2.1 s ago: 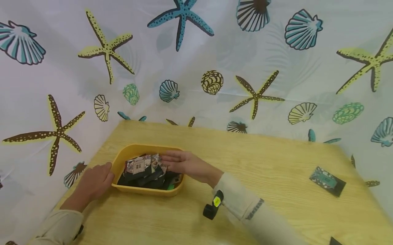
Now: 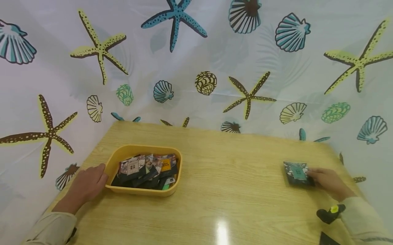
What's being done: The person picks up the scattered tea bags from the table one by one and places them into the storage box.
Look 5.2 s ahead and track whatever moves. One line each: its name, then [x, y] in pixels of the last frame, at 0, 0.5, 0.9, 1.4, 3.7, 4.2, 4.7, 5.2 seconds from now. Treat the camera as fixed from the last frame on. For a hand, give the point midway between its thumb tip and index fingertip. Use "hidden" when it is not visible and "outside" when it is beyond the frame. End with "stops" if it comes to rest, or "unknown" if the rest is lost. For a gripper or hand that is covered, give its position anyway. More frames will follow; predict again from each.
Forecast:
teal and black tea bag: [298, 174] [268, 165] [235, 166] [173, 164] [142, 173] stops
pink and black tea bag: [328, 240] [328, 240] hidden hidden [300, 243] [298, 241] [288, 237] [215, 192]
right hand: [304, 168] [274, 162] [241, 161] [185, 159] [302, 239] [290, 235] [283, 236] [223, 181]

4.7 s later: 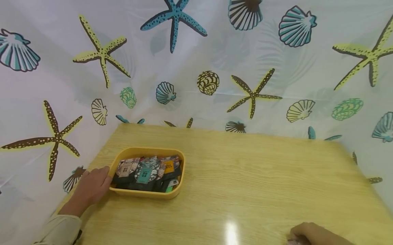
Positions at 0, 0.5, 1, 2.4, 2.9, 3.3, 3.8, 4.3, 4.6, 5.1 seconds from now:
pink and black tea bag: [296, 242] [213, 196] [162, 168] [157, 164] stops
black tea bag with barcode: hidden hidden hidden hidden hidden hidden [254, 164] [172, 165] [170, 175] [170, 175]
right hand: [291, 240] [227, 183] [179, 164] unknown

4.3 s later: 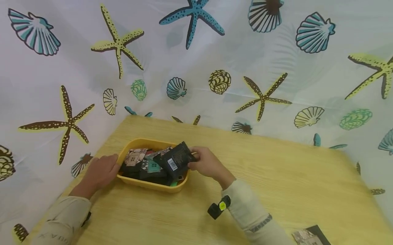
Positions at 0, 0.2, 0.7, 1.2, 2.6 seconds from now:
black tea bag with barcode: [177, 160] [174, 169] [174, 169] [174, 169] hidden
right hand: [189, 157] [196, 160] [295, 208] [308, 235] unknown

